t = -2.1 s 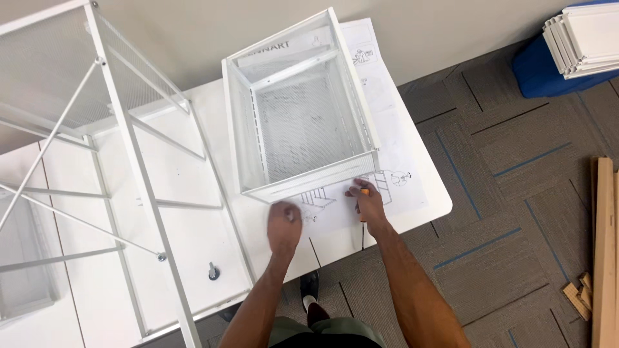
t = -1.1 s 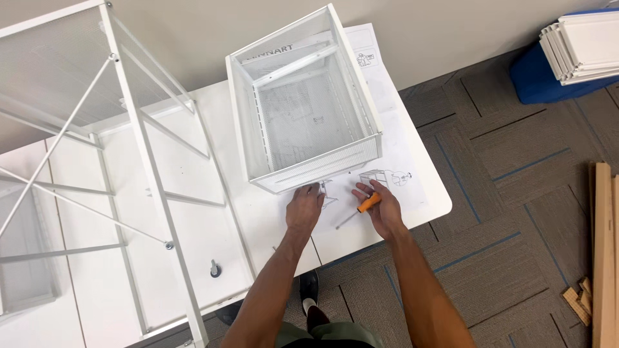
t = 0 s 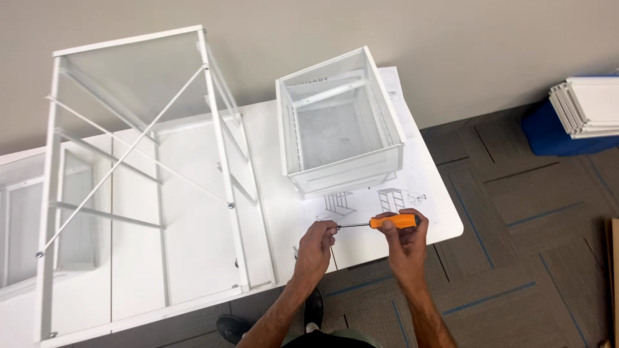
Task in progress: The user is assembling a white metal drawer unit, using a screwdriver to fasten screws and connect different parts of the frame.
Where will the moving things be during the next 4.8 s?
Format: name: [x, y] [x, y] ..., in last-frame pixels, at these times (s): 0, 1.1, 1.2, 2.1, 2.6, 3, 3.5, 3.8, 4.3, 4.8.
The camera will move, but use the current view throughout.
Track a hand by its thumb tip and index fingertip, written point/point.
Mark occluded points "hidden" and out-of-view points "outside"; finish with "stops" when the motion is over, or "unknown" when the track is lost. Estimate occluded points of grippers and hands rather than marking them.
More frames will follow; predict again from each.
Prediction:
orange-handled screwdriver: [384, 222] [390, 251] [382, 245] [263, 183] [157, 179] [118, 137] outside outside outside outside
small metal screw: [339, 227] hidden hidden [249, 194] [124, 186] [71, 153] outside outside outside outside
left hand: [324, 232]/[336, 229] [353, 293]/[367, 283] [349, 286]/[360, 281] outside [38, 112]/[50, 117] [80, 109]/[92, 117] [81, 110]/[93, 123] stops
right hand: [387, 222]/[398, 213] [399, 245]/[387, 237] [394, 240]/[380, 232] [274, 172]/[266, 166] [161, 173]/[170, 167] [115, 126]/[139, 124] outside/[16, 2] outside outside outside

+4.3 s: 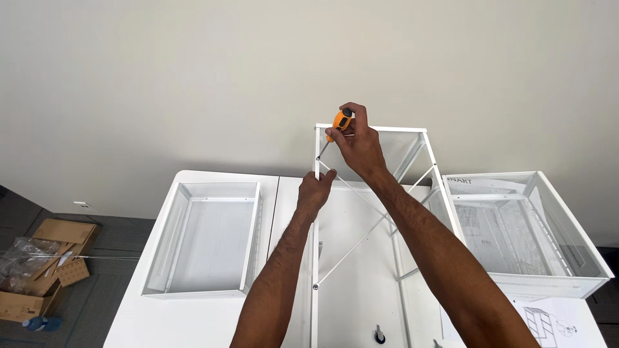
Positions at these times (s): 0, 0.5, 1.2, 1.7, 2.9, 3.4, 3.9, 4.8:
orange-handled screwdriver: [338, 127] [330, 123] [329, 126] [327, 127] [332, 137] [317, 129] [322, 123] [322, 132]
right hand: [329, 132]/[343, 109] [321, 130]/[329, 101] [320, 122]/[324, 102] [318, 125]/[321, 106] [337, 123]/[321, 105] [321, 120]/[305, 105] [324, 123]/[310, 103] [324, 126]/[310, 112]

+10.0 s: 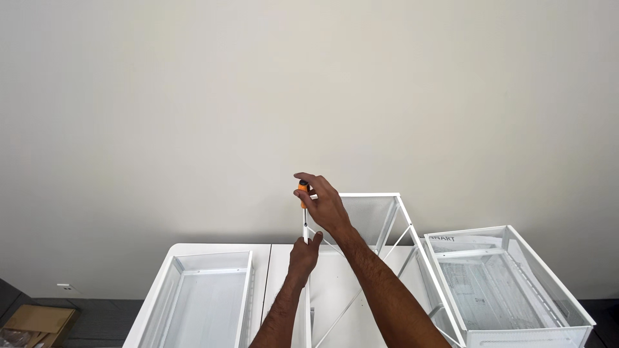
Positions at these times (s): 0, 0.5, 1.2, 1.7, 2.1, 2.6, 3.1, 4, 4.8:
right hand: [297, 192]/[296, 176] [299, 190]/[298, 177] [310, 190]/[303, 177] [305, 193]/[303, 178] [305, 195]/[303, 179] [299, 193]/[308, 181] [306, 192]/[300, 178] [313, 189]/[299, 178] [309, 193]/[298, 182]

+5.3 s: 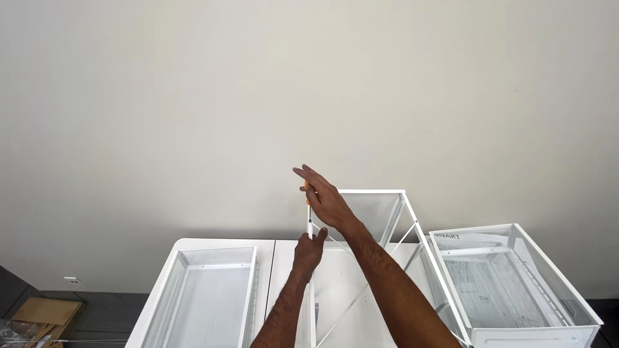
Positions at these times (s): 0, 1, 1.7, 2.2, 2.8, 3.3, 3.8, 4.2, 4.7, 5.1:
orange-handled screwdriver: [308, 196] [310, 193] [314, 197] [310, 200] [357, 195] outside outside outside outside outside
left hand: [327, 230]/[319, 242] [327, 229]/[320, 243] [326, 229]/[319, 243] [327, 229]/[320, 242] [313, 227]/[318, 239] outside outside outside outside outside
right hand: [310, 188]/[295, 171] [308, 190]/[306, 172] [312, 193]/[307, 177] [312, 199]/[304, 177] [362, 181]/[373, 178] outside/[606, 332] outside outside outside outside

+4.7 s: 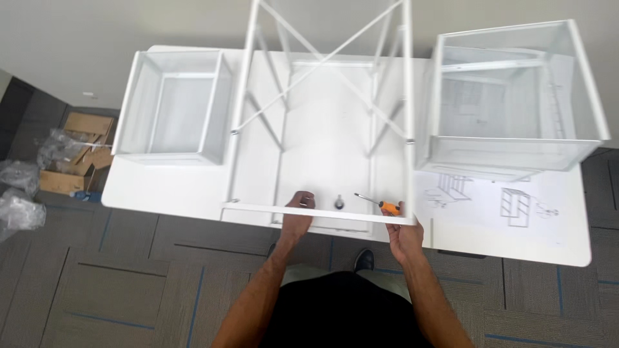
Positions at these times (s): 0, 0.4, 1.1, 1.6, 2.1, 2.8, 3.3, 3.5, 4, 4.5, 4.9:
orange-handled screwdriver: [385, 206] [315, 204] [352, 230] [349, 220] [381, 228] [491, 210] [477, 204] [472, 194] stops
left hand: [312, 201]/[313, 196] [241, 202]/[244, 200] [269, 205]/[264, 207] [266, 221]/[265, 213] [276, 206]/[276, 203] [409, 186]/[407, 171] [378, 192]/[378, 179] [377, 200]/[383, 188] [352, 202]/[356, 195] [379, 185]/[383, 180] [421, 112]/[420, 121]
right hand: [402, 206]/[399, 204] [328, 202]/[327, 203] [362, 229]/[360, 232] [359, 224]/[360, 226] [398, 229]/[390, 231] [510, 203]/[515, 202] [476, 200]/[504, 207] [474, 208]/[500, 208] [440, 211]/[454, 209] [515, 202]/[514, 202] outside/[597, 134]

